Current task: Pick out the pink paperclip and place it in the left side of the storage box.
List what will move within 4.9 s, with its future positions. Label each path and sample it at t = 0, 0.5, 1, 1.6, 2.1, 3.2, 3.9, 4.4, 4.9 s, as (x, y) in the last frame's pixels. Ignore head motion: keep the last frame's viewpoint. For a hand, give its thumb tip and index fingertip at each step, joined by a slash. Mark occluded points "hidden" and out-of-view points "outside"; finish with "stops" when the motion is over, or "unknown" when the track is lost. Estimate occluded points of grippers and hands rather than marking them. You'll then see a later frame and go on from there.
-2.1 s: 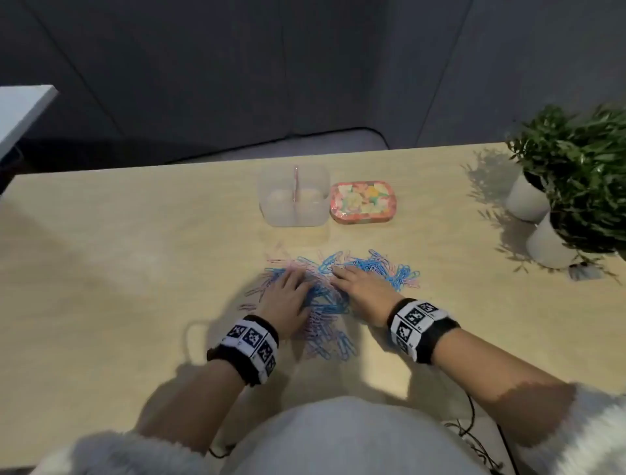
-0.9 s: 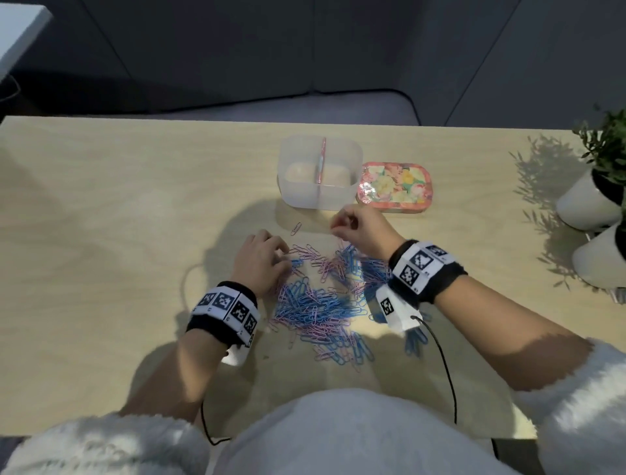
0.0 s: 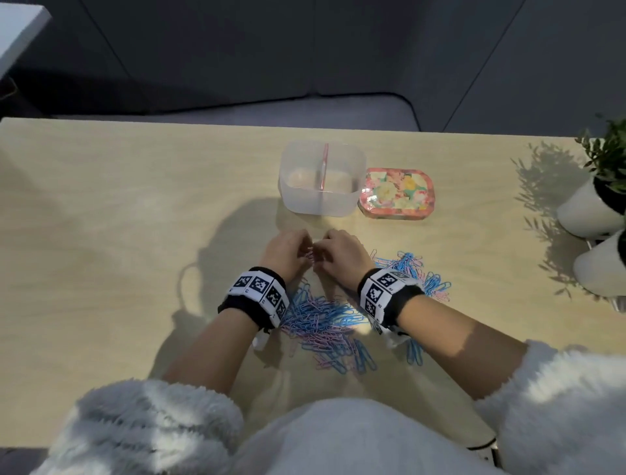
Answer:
pink paperclips: (313, 252) (317, 214) (328, 182) hidden hidden hidden hidden hidden hidden
pink paperclips: hidden hidden hidden hidden hidden hidden (330, 258) (337, 258) (306, 166)
left hand: (309, 262)/(307, 246) (297, 261)/(299, 255) (296, 259)/(299, 255) (311, 218)/(311, 216) (329, 186)/(329, 190) (333, 267)/(334, 268) (327, 267)/(322, 255) (315, 269)/(316, 265) (310, 266)/(311, 262)
right hand: (315, 263)/(317, 253) (315, 214)/(319, 218) (335, 177)/(331, 189) (365, 252)/(359, 250) (384, 273)/(379, 278) (393, 274)/(385, 275) (330, 271)/(335, 256) (342, 258)/(341, 259) (307, 165)/(309, 169)

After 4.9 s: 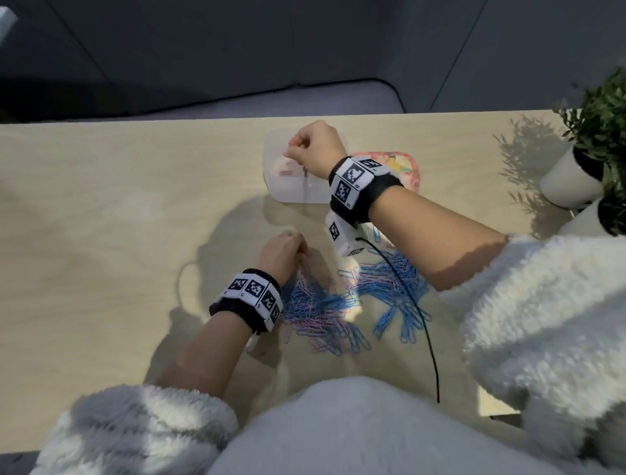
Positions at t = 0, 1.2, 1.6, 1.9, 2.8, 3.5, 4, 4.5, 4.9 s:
bunch of pink paperclips: hidden hidden hidden hidden hidden (265, 278) (283, 256) (283, 257) (314, 256)
left hand: (300, 254)/(301, 250) (334, 285)/(329, 267) (300, 249)/(301, 244) (321, 306)/(321, 298) (284, 288)/(278, 283) (249, 290)/(246, 273) (272, 273)/(270, 256) (275, 276)/(266, 246) (304, 257)/(305, 242)
right hand: (288, 153)/(292, 157) (352, 272)/(359, 273) (345, 245)/(342, 248) (349, 260)/(351, 260) (295, 264)/(294, 265) (330, 298)/(328, 301) (311, 261)/(305, 260) (333, 266)/(329, 255) (329, 254)/(326, 251)

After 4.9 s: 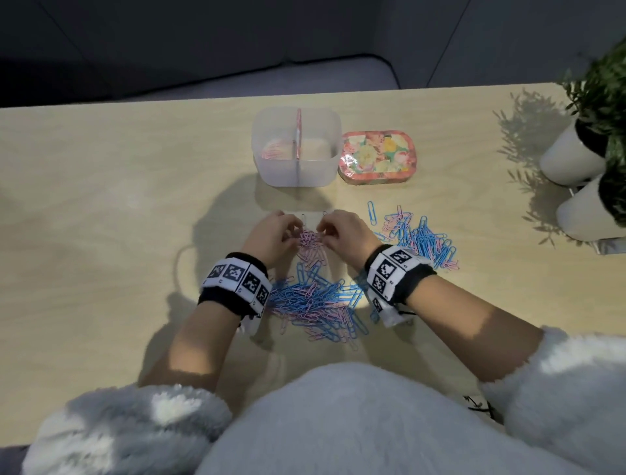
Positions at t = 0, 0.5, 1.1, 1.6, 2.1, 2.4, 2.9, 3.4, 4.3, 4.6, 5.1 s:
bunch of pink paperclips: (309, 241) (313, 242) (307, 234) (303, 237) (289, 162) (277, 150) (277, 150) (277, 150) (277, 150) (277, 150) hidden
pink paperclips: hidden hidden hidden hidden hidden hidden (299, 239) (302, 234) (294, 233) (296, 236) (275, 132)
left hand: (298, 243)/(299, 227) (326, 286)/(304, 251) (292, 238)/(278, 215) (297, 241)/(301, 230) (287, 238)/(289, 227) (288, 229)/(290, 220) (282, 128)/(292, 130) (289, 228)/(283, 213) (290, 243)/(289, 238) (286, 241)/(286, 238) (280, 231)/(284, 231)
right hand: (324, 239)/(321, 235) (331, 241)/(330, 242) (314, 246)/(328, 228) (315, 234)/(309, 232) (296, 164)/(293, 167) (290, 128)/(284, 130) (322, 214)/(308, 201) (320, 244)/(308, 217) (300, 236)/(296, 233) (311, 232)/(303, 229) (287, 123)/(277, 131)

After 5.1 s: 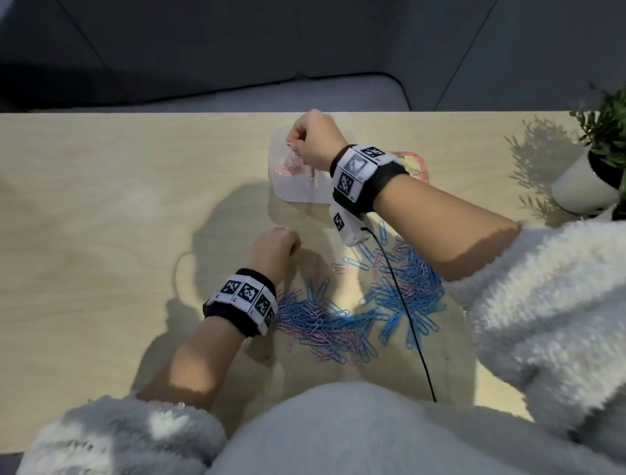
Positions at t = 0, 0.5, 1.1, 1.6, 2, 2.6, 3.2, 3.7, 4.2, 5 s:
translucent divided storage box: (305, 168) (305, 168) (313, 175) (314, 178) (318, 183) (318, 177) (313, 165) stops
left hand: (291, 246)/(294, 246) (288, 147)/(296, 157) (282, 186)/(275, 154) (275, 195)/(273, 157) (276, 192)/(270, 163) (279, 191)/(276, 169) (272, 163)/(260, 156) (285, 274)/(282, 271) (320, 262)/(322, 262) (347, 267)/(339, 261)
right hand: (305, 142)/(294, 149) (359, 161)/(341, 163) (366, 187)/(353, 196) (326, 199)/(327, 200) (330, 221)/(339, 220) (304, 161)/(305, 160) (344, 245)/(329, 235) (319, 283)/(319, 280) (373, 255)/(367, 250) (374, 272)/(382, 275)

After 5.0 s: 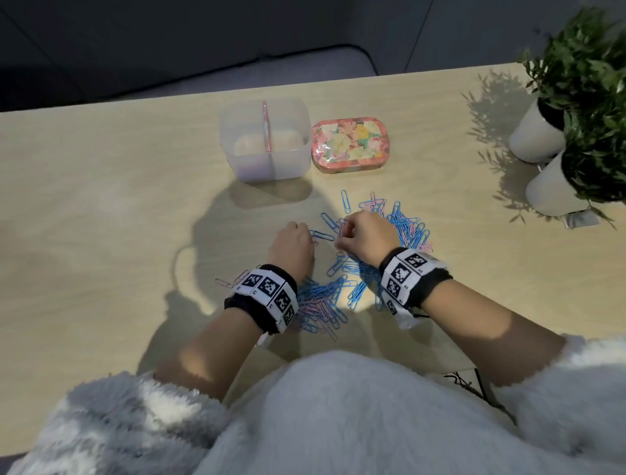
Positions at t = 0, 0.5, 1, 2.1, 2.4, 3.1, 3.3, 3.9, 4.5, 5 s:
pile of blue and pink paperclips: (318, 304) (318, 304) (318, 304) (318, 304) (318, 304) (318, 304) (318, 304) (280, 310) (290, 331) (290, 331)
bunch of pink paperclips: (341, 228) (359, 217) (367, 212) (360, 198) (321, 153) (237, 146) hidden hidden hidden hidden
left hand: (312, 240)/(305, 235) (264, 173)/(266, 170) (267, 127)/(269, 126) (313, 213)/(313, 209) (237, 128)/(240, 127) (219, 271)/(221, 266) (241, 300)/(233, 299) (236, 305)/(233, 291) (253, 308)/(238, 290) (266, 306)/(261, 303)
right hand: (339, 241)/(347, 243) (363, 214)/(358, 217) (365, 201)/(366, 213) (361, 207)/(362, 208) (318, 143)/(320, 143) (255, 115)/(251, 111) (269, 244)/(261, 247) (275, 268)/(267, 266) (315, 257)/(311, 255) (322, 262)/(319, 262)

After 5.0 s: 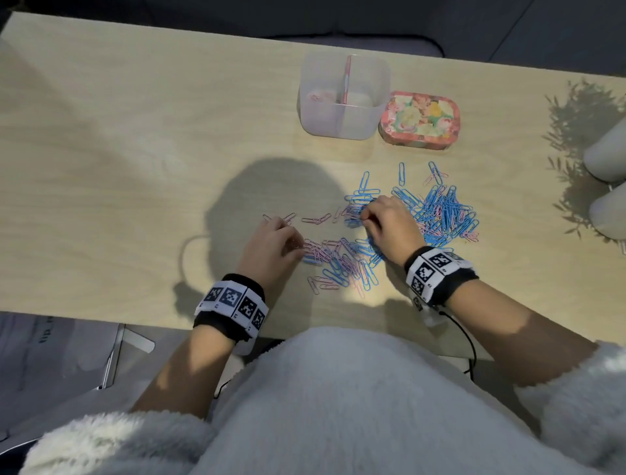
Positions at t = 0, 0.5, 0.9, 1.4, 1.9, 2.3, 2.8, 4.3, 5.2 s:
bunch of pink paperclips: hidden hidden (298, 244) (292, 239) (299, 228) (300, 226) (337, 162) (324, 95) (324, 95)
left hand: (305, 249)/(301, 246) (312, 267)/(312, 266) (315, 272)/(316, 273) (283, 242)/(280, 221) (301, 248)/(291, 221) (296, 230)/(297, 224) (295, 212)/(300, 210) (347, 202)/(344, 198) (345, 219)/(344, 210)
right hand: (367, 224)/(363, 224) (369, 241)/(365, 241) (327, 222)/(325, 223) (304, 234)/(303, 229) (299, 249)/(308, 213) (308, 221)/(305, 219) (339, 160)/(338, 162) (391, 212)/(383, 213) (416, 212)/(404, 208)

